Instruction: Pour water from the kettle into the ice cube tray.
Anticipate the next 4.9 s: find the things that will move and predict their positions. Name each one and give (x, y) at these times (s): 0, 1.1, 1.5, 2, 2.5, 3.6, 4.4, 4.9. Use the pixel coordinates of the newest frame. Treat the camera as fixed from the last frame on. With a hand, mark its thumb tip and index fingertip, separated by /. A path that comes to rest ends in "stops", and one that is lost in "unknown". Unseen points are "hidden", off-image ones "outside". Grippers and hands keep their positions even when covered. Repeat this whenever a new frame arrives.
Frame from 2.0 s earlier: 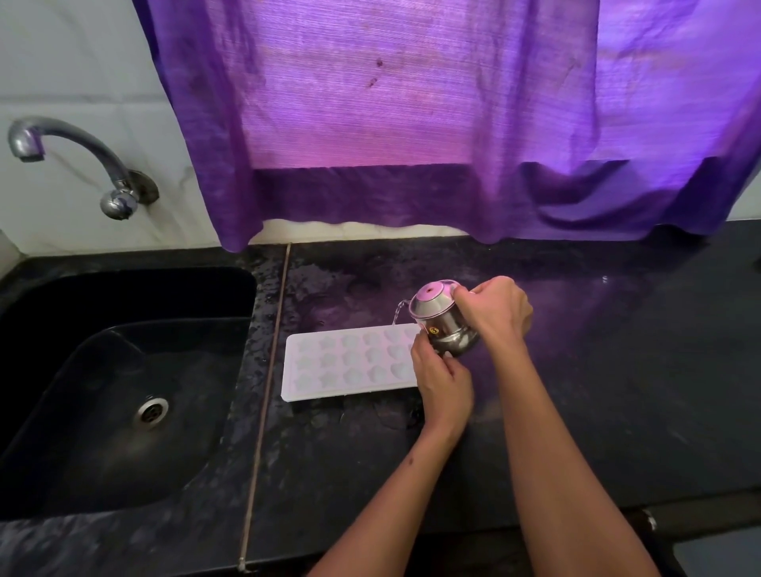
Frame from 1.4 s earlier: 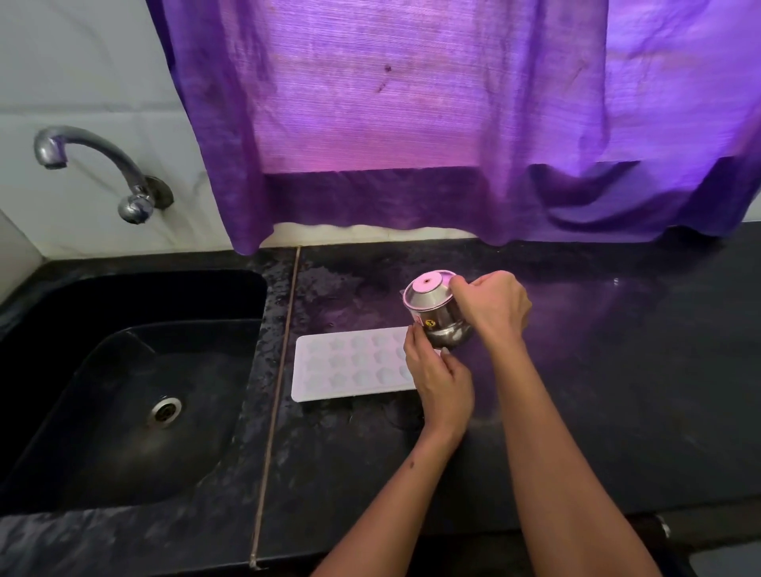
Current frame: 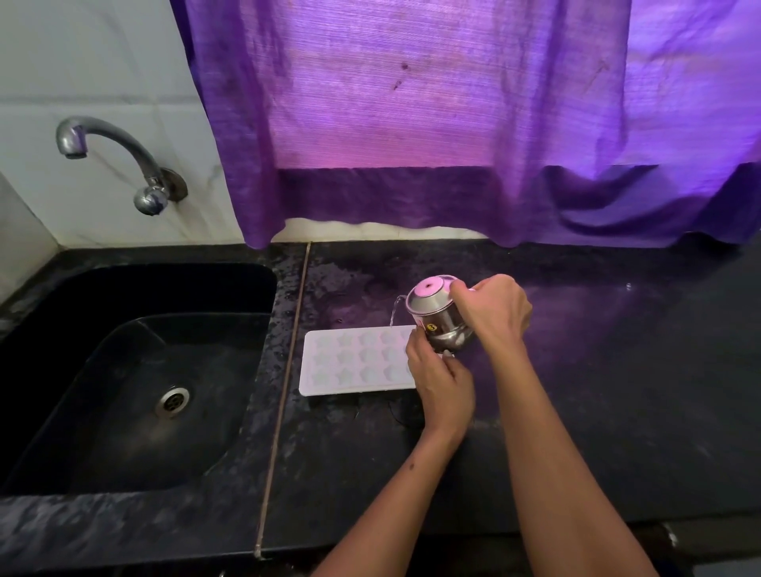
small steel kettle with pink lid: (440, 312) (416, 314) (415, 316) (405, 305) (393, 309) (387, 303) (366, 309) (368, 312)
left hand: (448, 360)/(427, 326) (427, 361)/(406, 323) (424, 364)/(404, 327) (418, 356)/(390, 320) (410, 357)/(383, 321) (400, 356)/(372, 319) (386, 354)/(356, 329) (384, 359)/(355, 329)
right hand: (459, 279)/(468, 303) (432, 274)/(441, 291) (428, 277)/(438, 297) (424, 269)/(433, 300) (409, 270)/(420, 294) (404, 261)/(418, 291) (376, 267)/(390, 287) (379, 271)/(394, 293)

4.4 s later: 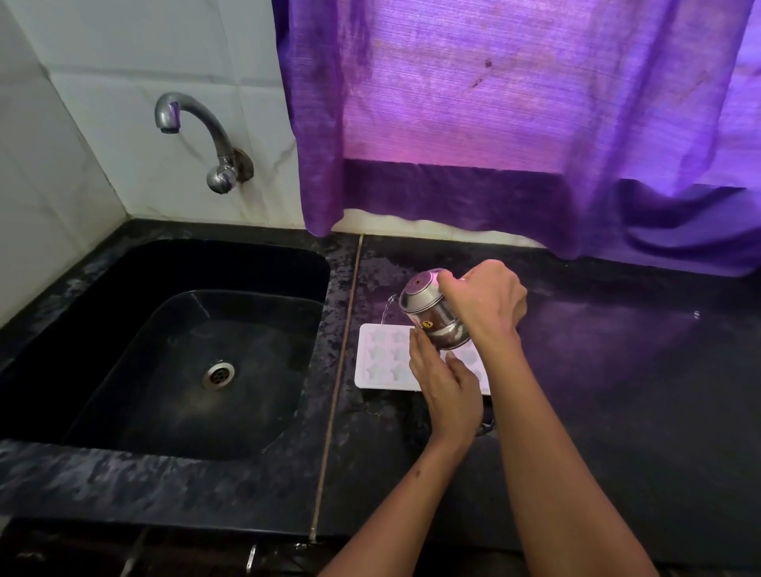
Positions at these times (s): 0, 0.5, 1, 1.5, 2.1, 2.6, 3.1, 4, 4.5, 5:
small steel kettle with pink lid: (435, 309) (436, 312) (463, 318) (537, 339) (559, 357) (563, 361) (563, 359) (539, 350) (540, 351) (544, 344)
left hand: (453, 357)/(420, 327) (450, 361)/(419, 328) (464, 374)/(437, 329) (533, 393)/(508, 350) (556, 407)/(536, 366) (557, 410)/(544, 368) (555, 409)/(551, 369) (538, 398)/(521, 355) (532, 399)/(522, 358) (539, 395)/(519, 350)
right hand: (451, 268)/(461, 289) (453, 272)/(465, 297) (497, 286)/(495, 321) (570, 304)/(568, 340) (584, 318)/(590, 346) (588, 322)/(596, 346) (591, 320)/(598, 347) (564, 312)/(571, 338) (565, 315)/(575, 340) (574, 307)/(577, 340)

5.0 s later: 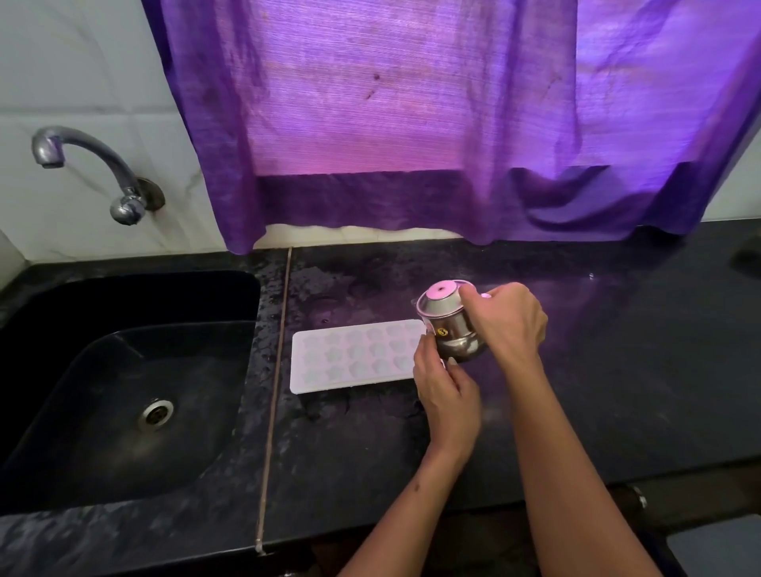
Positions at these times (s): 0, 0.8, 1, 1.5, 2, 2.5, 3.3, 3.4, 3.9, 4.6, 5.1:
small steel kettle with pink lid: (451, 319) (430, 326) (430, 326) (430, 326) (420, 316) (407, 324) (407, 326) (406, 326) (390, 318) (381, 326) (381, 328)
left hand: (451, 365)/(432, 328) (438, 368)/(417, 338) (438, 368)/(419, 337) (438, 369)/(418, 336) (430, 368)/(400, 330) (426, 375)/(396, 341) (427, 372)/(396, 341) (426, 372)/(395, 340) (409, 367)/(376, 333) (402, 367)/(372, 339) (403, 367)/(375, 338)
right hand: (470, 282)/(479, 311) (441, 286)/(451, 311) (439, 288)/(450, 311) (440, 287)/(453, 313) (440, 277)/(447, 304) (417, 285)/(429, 309) (414, 288)/(427, 311) (415, 287)/(428, 312) (404, 277)/(413, 303) (388, 287)/(400, 310) (387, 288)/(401, 311)

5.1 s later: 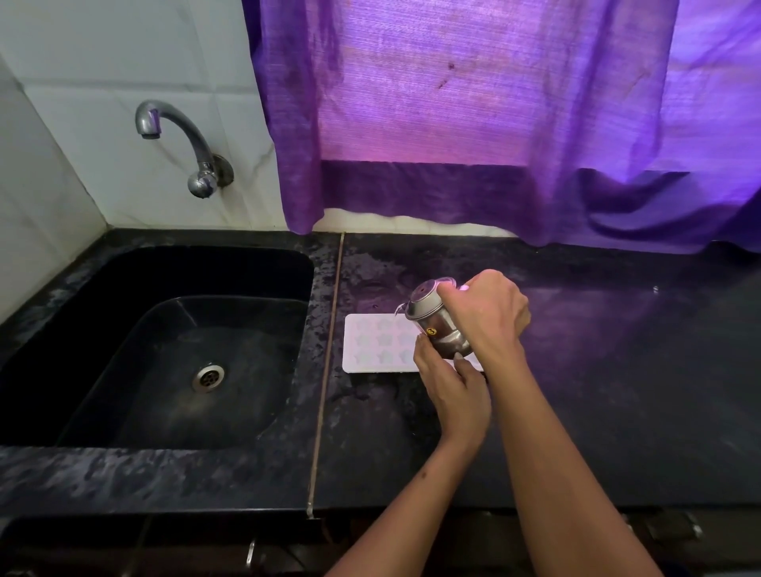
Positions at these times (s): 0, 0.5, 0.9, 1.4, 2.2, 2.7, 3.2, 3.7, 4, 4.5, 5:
small steel kettle with pink lid: (441, 318) (436, 313) (420, 311) (418, 313) (463, 310) (533, 334) (538, 343) (540, 347) (542, 347) (531, 338) (516, 339)
left hand: (461, 359)/(432, 327) (452, 357)/(418, 322) (440, 353)/(405, 324) (443, 349)/(406, 323) (474, 356)/(439, 318) (540, 387)/(512, 345) (549, 394)/(521, 353) (546, 397)/(521, 358) (547, 396)/(522, 356) (547, 386)/(514, 342) (539, 383)/(509, 341)
right hand: (452, 278)/(463, 303) (452, 271)/(462, 300) (433, 271)/(444, 297) (428, 274)/(440, 300) (493, 277)/(495, 315) (556, 296)/(561, 324) (555, 302)/(568, 328) (559, 307)/(569, 331) (564, 306)/(573, 334) (558, 301)/(561, 331) (536, 299)/(543, 319)

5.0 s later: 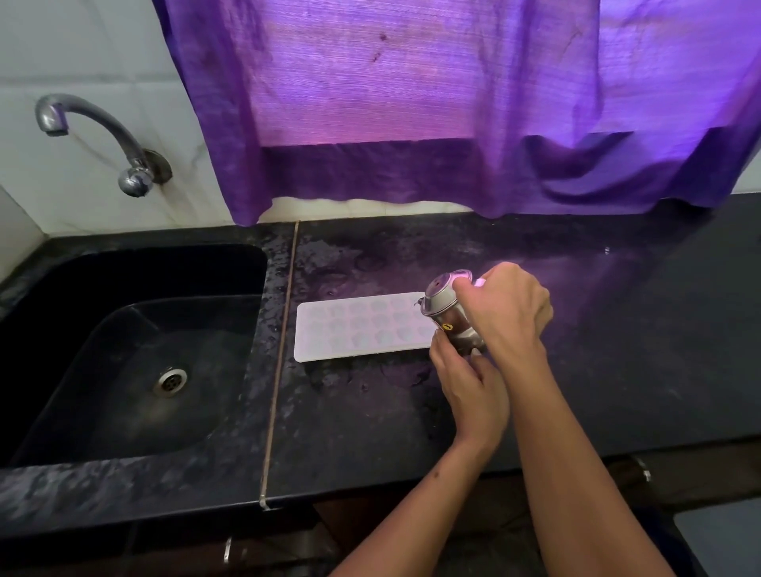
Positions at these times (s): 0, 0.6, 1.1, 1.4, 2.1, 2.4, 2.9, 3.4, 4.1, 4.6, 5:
small steel kettle with pink lid: (455, 310) (455, 311) (457, 313) (452, 306) (429, 307) (430, 305) (430, 304) (422, 300) (405, 305) stops
left hand: (481, 352)/(451, 314) (481, 351)/(450, 315) (484, 353)/(453, 317) (474, 351)/(437, 314) (471, 322)/(430, 323) (473, 340)/(425, 323) (456, 321)/(433, 320) (451, 343)/(408, 312) (442, 334)/(406, 319) stops
right hand: (470, 269)/(480, 289) (468, 269)/(479, 289) (469, 271)/(481, 293) (471, 266)/(477, 293) (439, 266)/(452, 287) (438, 263)/(451, 283) (441, 262)/(455, 286) (440, 256)/(450, 283) (410, 263)/(424, 282) stops

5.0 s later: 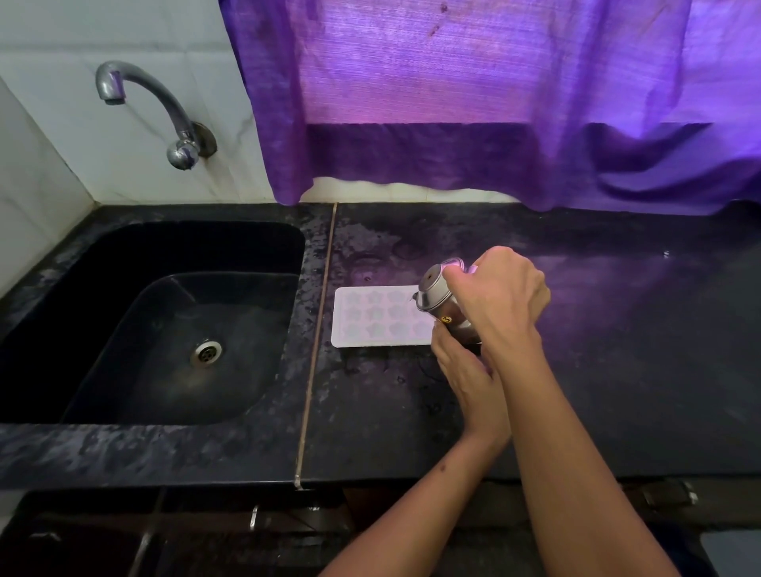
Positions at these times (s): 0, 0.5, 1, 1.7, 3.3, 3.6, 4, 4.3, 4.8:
small steel kettle with pink lid: (452, 301) (447, 296) (429, 297) (427, 301) (398, 299) (399, 297) (401, 299) (401, 298) (415, 236)
left hand: (491, 336)/(450, 316) (488, 333)/(431, 305) (471, 330)/(422, 309) (466, 333)/(417, 312) unknown
right hand: (462, 260)/(474, 281) (462, 253)/(473, 279) (440, 254)/(452, 278) (436, 256)/(448, 279) (404, 255)/(418, 275) (406, 253)/(419, 270) (409, 252)/(422, 272) (413, 251)/(426, 276) (447, 205)/(443, 242)

